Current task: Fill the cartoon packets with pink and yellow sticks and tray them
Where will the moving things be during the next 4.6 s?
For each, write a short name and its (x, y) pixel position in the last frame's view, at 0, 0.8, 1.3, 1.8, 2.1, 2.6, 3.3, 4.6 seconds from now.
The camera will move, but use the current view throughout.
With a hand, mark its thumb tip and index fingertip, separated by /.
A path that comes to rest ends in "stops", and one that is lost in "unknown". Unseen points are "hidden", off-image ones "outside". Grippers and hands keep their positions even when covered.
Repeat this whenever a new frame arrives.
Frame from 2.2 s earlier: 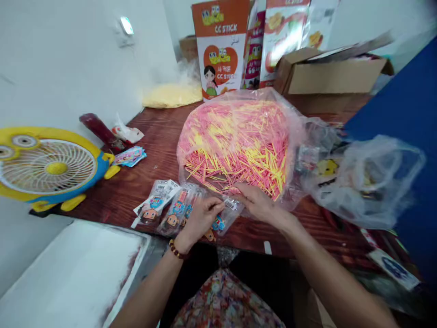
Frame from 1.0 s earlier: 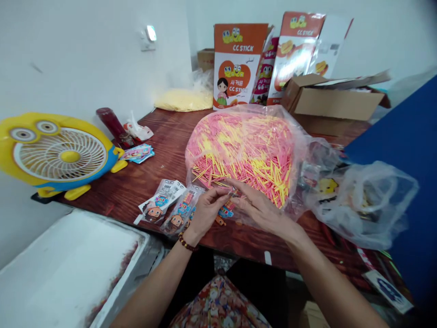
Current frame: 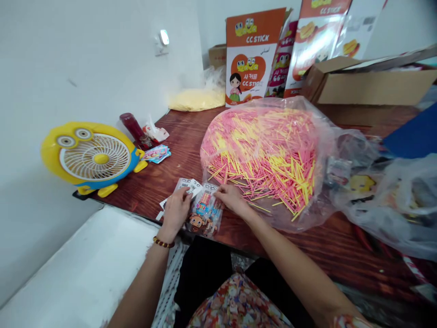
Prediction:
clear cartoon packet: (183, 190) (183, 190) (183, 190) (183, 190) (183, 190) (184, 190) (184, 191) (253, 224)
left hand: (189, 194)/(189, 187) (186, 195)/(181, 191) (186, 192)/(176, 183) (183, 192)/(174, 185) (182, 191)/(173, 184) (176, 187)/(171, 184) (170, 184)/(167, 182) (235, 209)/(231, 212)
right hand: (213, 194)/(216, 197) (257, 190)/(247, 182) (257, 183)/(251, 182) (267, 183)/(266, 184) (268, 189)/(262, 187) (263, 184)/(261, 183) (261, 171)/(262, 174) (253, 188)/(250, 189)

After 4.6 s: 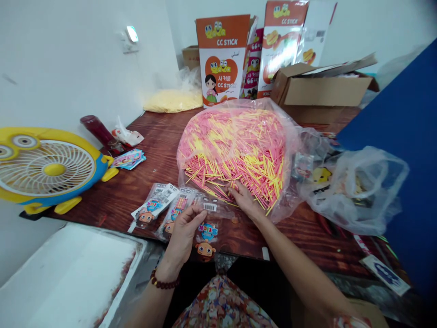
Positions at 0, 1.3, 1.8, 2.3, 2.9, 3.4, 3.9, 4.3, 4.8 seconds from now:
clear cartoon packet: (207, 230) (221, 231) (226, 231) (229, 227) (227, 215) (211, 207) (172, 217) (176, 215) (176, 215)
bunch of pink and yellow sticks: (233, 186) (235, 199) (260, 189) (252, 195) (231, 200) hidden hidden hidden hidden
left hand: (208, 212)/(204, 215) (227, 214)/(222, 221) (227, 217)/(228, 223) (228, 214)/(232, 216) (229, 204)/(229, 203) (210, 198)/(214, 198) (172, 200)/(172, 195) (163, 199)/(162, 194) (159, 199)/(152, 195)
right hand: (229, 188)/(226, 189) (232, 204)/(232, 210) (254, 183)/(250, 188) (250, 188)/(240, 191) (234, 200)/(224, 184) (229, 190)/(228, 194) (192, 195)/(193, 199) (213, 191)/(212, 193) (262, 185)/(260, 186)

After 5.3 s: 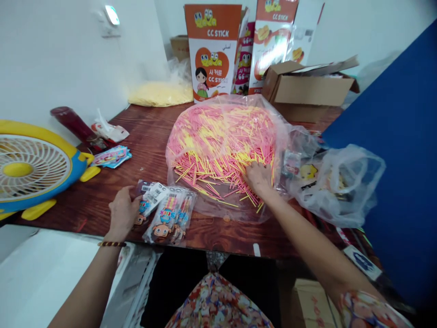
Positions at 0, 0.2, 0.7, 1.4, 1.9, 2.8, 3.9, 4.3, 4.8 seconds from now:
clear cartoon packet: (145, 202) (143, 202) (128, 200) (194, 219) (197, 221) (194, 225) (202, 225) (205, 225) (210, 228)
left hand: (141, 194)/(136, 188) (137, 192)/(135, 190) (123, 191)/(118, 188) (194, 205)/(189, 204) (198, 206)/(193, 206) (195, 209)/(193, 208) (202, 210)/(199, 211) (207, 209)/(203, 209) (215, 209)/(210, 212)
right hand: (245, 172)/(248, 172) (245, 171)/(247, 170) (244, 173)/(244, 174) (231, 185)/(230, 181) (231, 181)/(229, 183) (231, 192)/(228, 189) (228, 190)/(228, 191) (230, 190)/(227, 188) (232, 181)/(231, 183)

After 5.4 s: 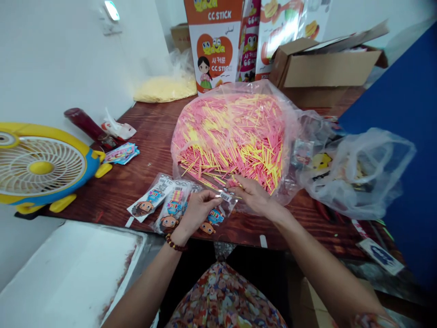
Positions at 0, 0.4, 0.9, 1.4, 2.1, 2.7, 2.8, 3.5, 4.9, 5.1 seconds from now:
clear cartoon packet: (216, 214) (220, 217) (226, 212) (225, 204) (222, 190) (211, 186) (211, 189) (195, 200) (174, 209) (174, 209)
bunch of pink and yellow sticks: (234, 183) (249, 174) (252, 178) (235, 185) (222, 179) hidden hidden hidden hidden hidden
left hand: (223, 199)/(218, 204) (227, 202)/(226, 208) (228, 199)/(230, 202) (228, 194)/(229, 193) (218, 181)/(221, 177) (209, 173)/(213, 170) (209, 179)/(211, 172) (200, 192)/(200, 195) (153, 194)/(148, 188) (155, 193)/(149, 187)
right hand: (229, 187)/(227, 190) (243, 174)/(240, 178) (252, 166)/(241, 167) (233, 175)/(227, 174) (231, 151)/(219, 158) (224, 173)/(226, 170) (217, 174)/(220, 179) (200, 189)/(207, 191) (220, 161)/(224, 158) (220, 162)/(223, 158)

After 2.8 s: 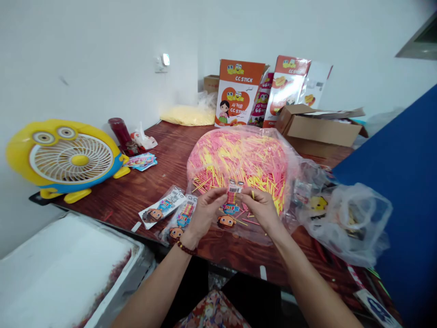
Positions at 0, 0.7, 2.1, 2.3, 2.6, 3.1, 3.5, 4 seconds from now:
clear cartoon packet: (231, 206) (214, 214) (186, 221) stops
clear cartoon packet: (161, 207) (161, 207) (161, 207) (161, 207) (161, 207) (163, 203) (178, 201) (221, 225)
left hand: (228, 198)/(229, 193) (216, 208)/(215, 211) (164, 203)/(160, 197) (166, 202)/(161, 196) (167, 203)/(162, 195) (158, 198)/(156, 201) (172, 199)/(168, 198) (217, 219)/(213, 217)
right hand: (236, 195)/(236, 200) (219, 205)/(222, 209) (229, 185)/(232, 183) (229, 185)/(230, 182) (229, 185)/(230, 185) (229, 187)/(228, 188) (239, 190)/(239, 195) (239, 204)/(238, 206)

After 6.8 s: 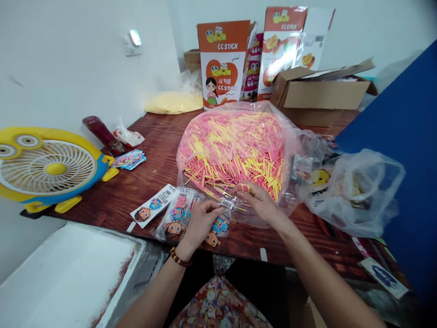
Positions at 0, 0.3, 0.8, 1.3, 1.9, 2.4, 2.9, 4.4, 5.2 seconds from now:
clear cartoon packet: (219, 222) (218, 227) (224, 227) (226, 220) (218, 205) (208, 208) (192, 214) (182, 216) (182, 216)
bunch of pink and yellow sticks: (243, 189) (235, 195) (260, 185) (234, 199) hidden hidden hidden hidden hidden
left hand: (225, 208)/(221, 215) (227, 212)/(224, 220) (229, 214)/(232, 220) (228, 211)/(230, 212) (212, 199)/(215, 196) (208, 205)/(207, 205) (192, 211)/(192, 215) (152, 200)/(149, 193) (157, 198)/(155, 197)
right hand: (235, 192)/(234, 194) (231, 199)/(230, 204) (262, 174)/(256, 176) (234, 191)/(227, 189) (229, 196)/(229, 201) (213, 189)/(216, 192) (190, 205)/(194, 205) (225, 179)/(227, 180) (222, 176)/(223, 176)

